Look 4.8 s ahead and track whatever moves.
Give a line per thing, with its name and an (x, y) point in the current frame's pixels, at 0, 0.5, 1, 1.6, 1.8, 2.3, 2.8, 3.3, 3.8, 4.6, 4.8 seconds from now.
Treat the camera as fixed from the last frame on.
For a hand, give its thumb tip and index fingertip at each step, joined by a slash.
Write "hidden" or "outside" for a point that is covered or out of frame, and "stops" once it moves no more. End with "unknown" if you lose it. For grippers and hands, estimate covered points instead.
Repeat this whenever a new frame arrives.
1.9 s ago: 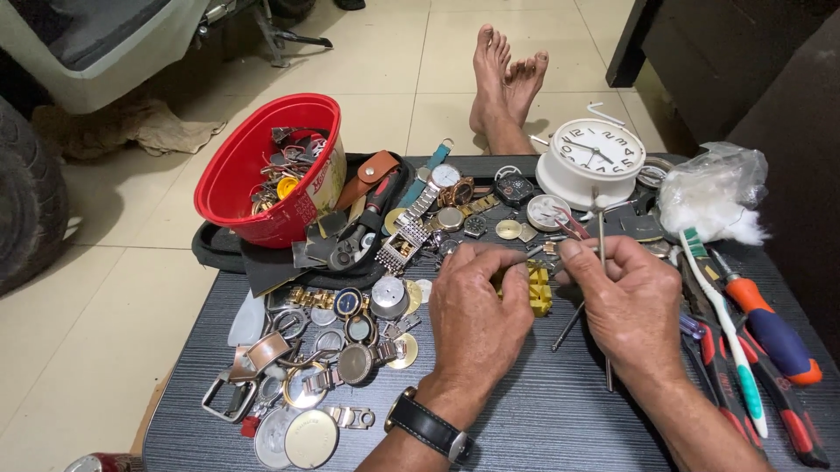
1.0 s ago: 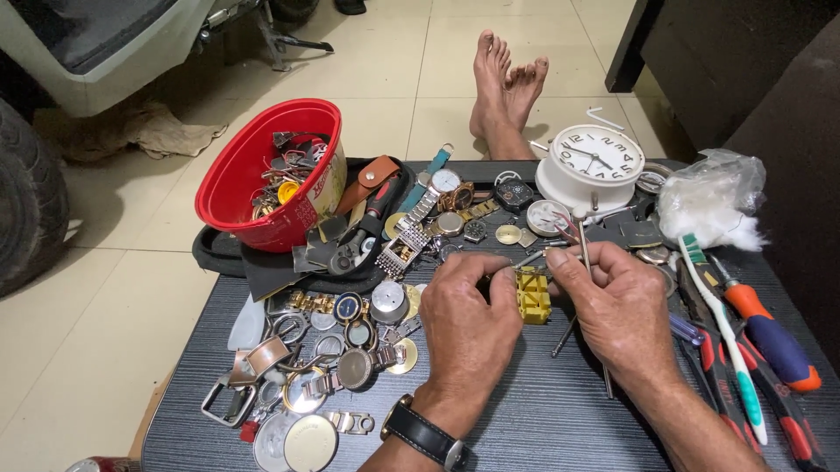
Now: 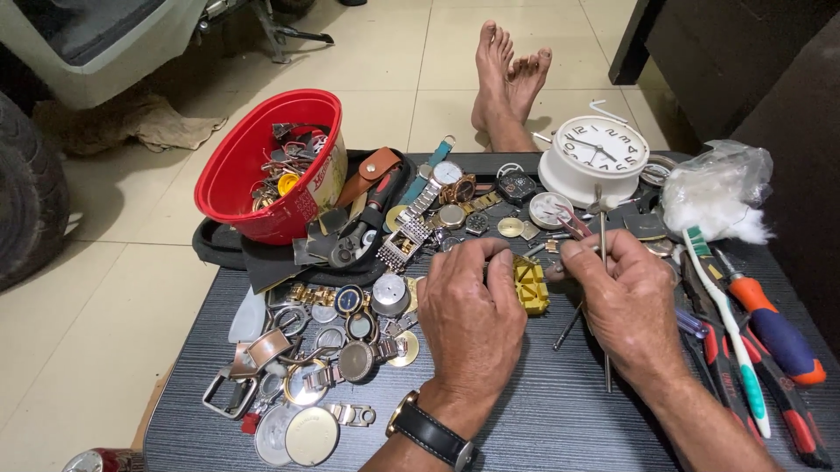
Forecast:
small watchmaker's hammer: (604, 269) (556, 272) (581, 272) (586, 269) stops
left hand: (505, 258)/(505, 252) (513, 255)/(511, 250) (513, 264)/(519, 248) (519, 262)/(519, 251) (520, 263)/(516, 252) (519, 263)/(512, 253) (518, 266)/(512, 255) (518, 262)/(511, 254) (515, 259)/(511, 254) (525, 271)/(525, 245) (526, 266)/(524, 246)
right hand: (568, 253)/(566, 258) (534, 285)/(530, 267) (548, 270)/(543, 256) (550, 270)/(549, 249) (551, 267)/(553, 246) (552, 269)/(555, 248) (551, 268)/(555, 249) (556, 267)/(554, 247) (556, 264)/(553, 244) (561, 262)/(549, 246) (558, 267)/(546, 245)

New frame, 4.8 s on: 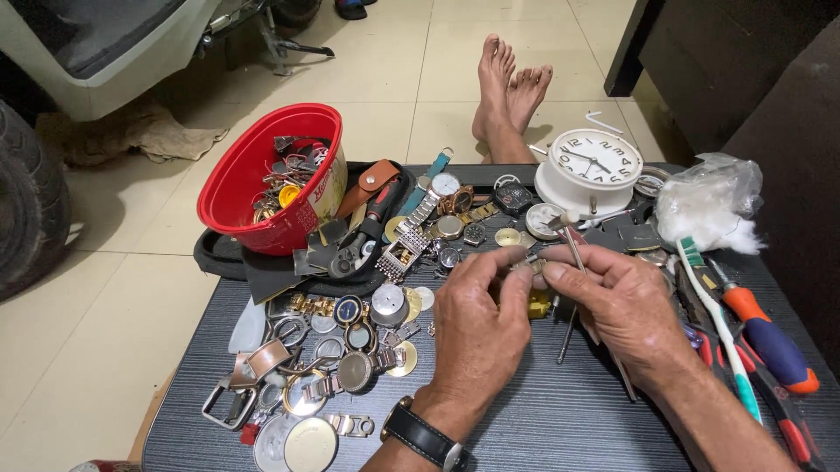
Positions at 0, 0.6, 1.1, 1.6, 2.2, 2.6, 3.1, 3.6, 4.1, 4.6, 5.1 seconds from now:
short metal watch band piece: (533, 264) (526, 262) (526, 259) (541, 276) (547, 280) (522, 261) (525, 260) stops
left hand: (524, 277)/(522, 257) (517, 275)/(517, 265) (520, 272)/(517, 265) (531, 289)/(542, 258) (542, 280)/(532, 243) (517, 271)/(515, 257) (521, 275)/(519, 263) (519, 276)/(517, 264) (522, 277)/(518, 264) (518, 276)/(526, 256) (518, 275)/(523, 268)

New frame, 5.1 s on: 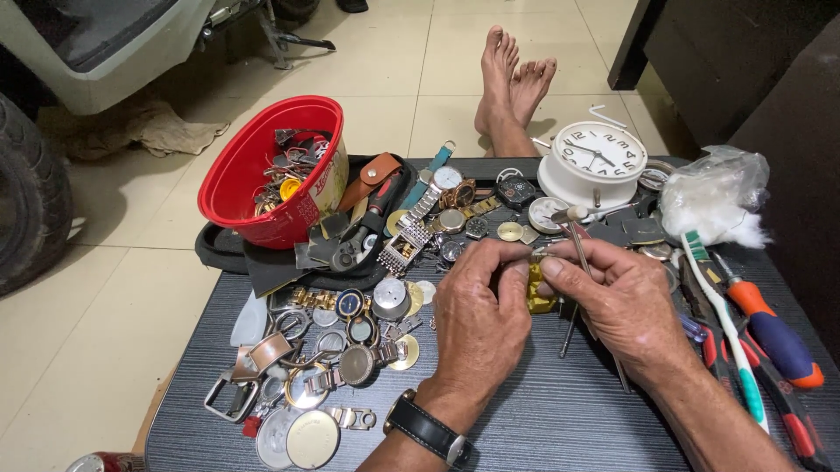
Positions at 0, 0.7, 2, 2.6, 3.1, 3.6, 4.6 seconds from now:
small watchmaker's hammer: (588, 274) (589, 273) (606, 270) (587, 278) (586, 273) (584, 281) (583, 284)
short metal watch band piece: (533, 256) (528, 256) (471, 268) (471, 268) hidden hidden hidden
silver metal watch band: (433, 321) hidden (462, 290) (505, 273) (543, 257) (538, 268) (540, 272)
left hand: (520, 269)/(525, 262) (520, 266)/(518, 256) (463, 307)/(445, 292) (462, 265)/(457, 273) (524, 259)/(515, 266) (504, 266)/(504, 243) (500, 274)/(500, 279)
right hand: (553, 275)/(546, 254) (551, 273)/(547, 254) (574, 257)/(568, 241) (552, 280)/(547, 254) (554, 277)/(544, 255) (558, 291)/(559, 287) (565, 300)/(561, 295)

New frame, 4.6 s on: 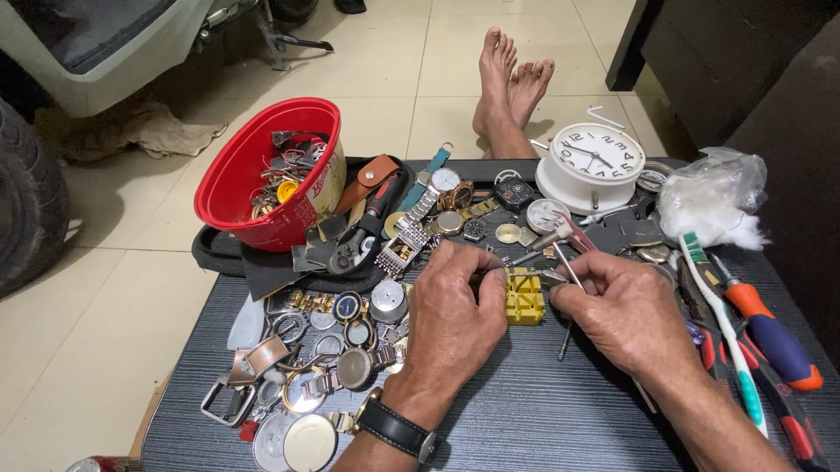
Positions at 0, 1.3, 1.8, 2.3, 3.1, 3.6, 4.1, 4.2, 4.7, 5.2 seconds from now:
small watchmaker's hammer: (579, 285) (597, 277) (599, 281) (582, 288) (577, 285) (585, 283) (587, 282) (587, 281) (590, 281) (597, 280)
silver metal watch band: (535, 273) (539, 253) (534, 263) (525, 277) (530, 281) (533, 269) stops
left hand: (496, 275)/(496, 280) (510, 266)/(511, 263) (511, 278)/(515, 252) (509, 277)/(506, 273) (508, 284)/(512, 275) (495, 274)/(501, 257) stops
right hand: (561, 300)/(557, 295) (563, 274)/(556, 264) (566, 266)/(555, 272) (546, 301)/(545, 267) (542, 297)/(549, 282) (552, 293)/(557, 280) (554, 289)/(557, 281) (556, 289)/(558, 280) (560, 290)/(560, 281) (568, 289)/(569, 276)

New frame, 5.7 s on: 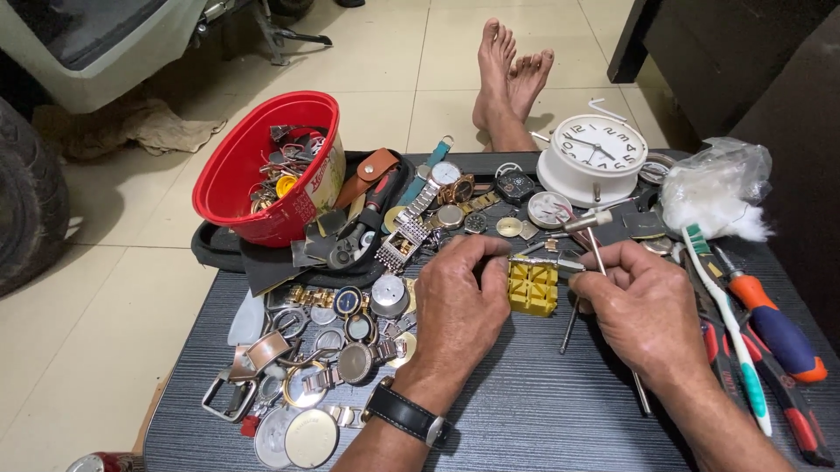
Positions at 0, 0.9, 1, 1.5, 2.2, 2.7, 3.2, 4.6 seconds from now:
small watchmaker's hammer: (604, 273) (605, 274) (605, 274) (601, 277) (609, 273) (615, 274) stops
silver metal watch band: (545, 261) (548, 262) (548, 262) (551, 266) (542, 249) (560, 258) (566, 274) (564, 273)
left hand: (497, 263)/(507, 254) (499, 265)/(512, 255) (499, 265)/(512, 255) (516, 259)/(515, 261) (513, 263)/(511, 268) (555, 270)/(543, 270) (508, 246)/(510, 246) (535, 252)/(529, 243)
right hand: (582, 286)/(579, 273) (589, 290)/(585, 286) (591, 288)/(588, 285) (590, 289)/(588, 290) (577, 270)/(580, 267) (584, 274)/(576, 265) (631, 255)/(584, 247) (617, 254)/(590, 250)

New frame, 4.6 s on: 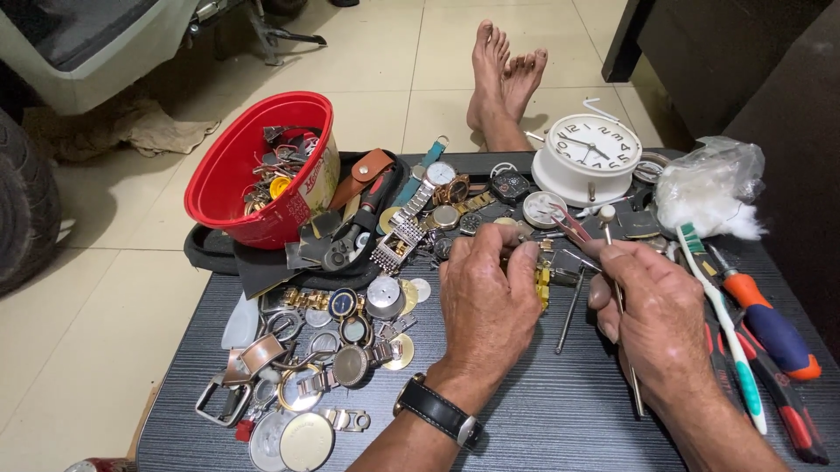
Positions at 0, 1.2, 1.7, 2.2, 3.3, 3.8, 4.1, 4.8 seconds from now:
small watchmaker's hammer: (616, 275) (612, 274) (589, 280) stops
silver metal watch band: (560, 273) (546, 269) (546, 269) (537, 264) stops
left hand: (531, 251)/(525, 242) (501, 242)/(496, 238) (505, 247)/(500, 240) (515, 251)/(509, 247) stops
right hand: (613, 253)/(585, 249) (585, 264)/(582, 257) (566, 273)/(565, 276) (569, 270)/(566, 275) (565, 276)/(566, 273) stops

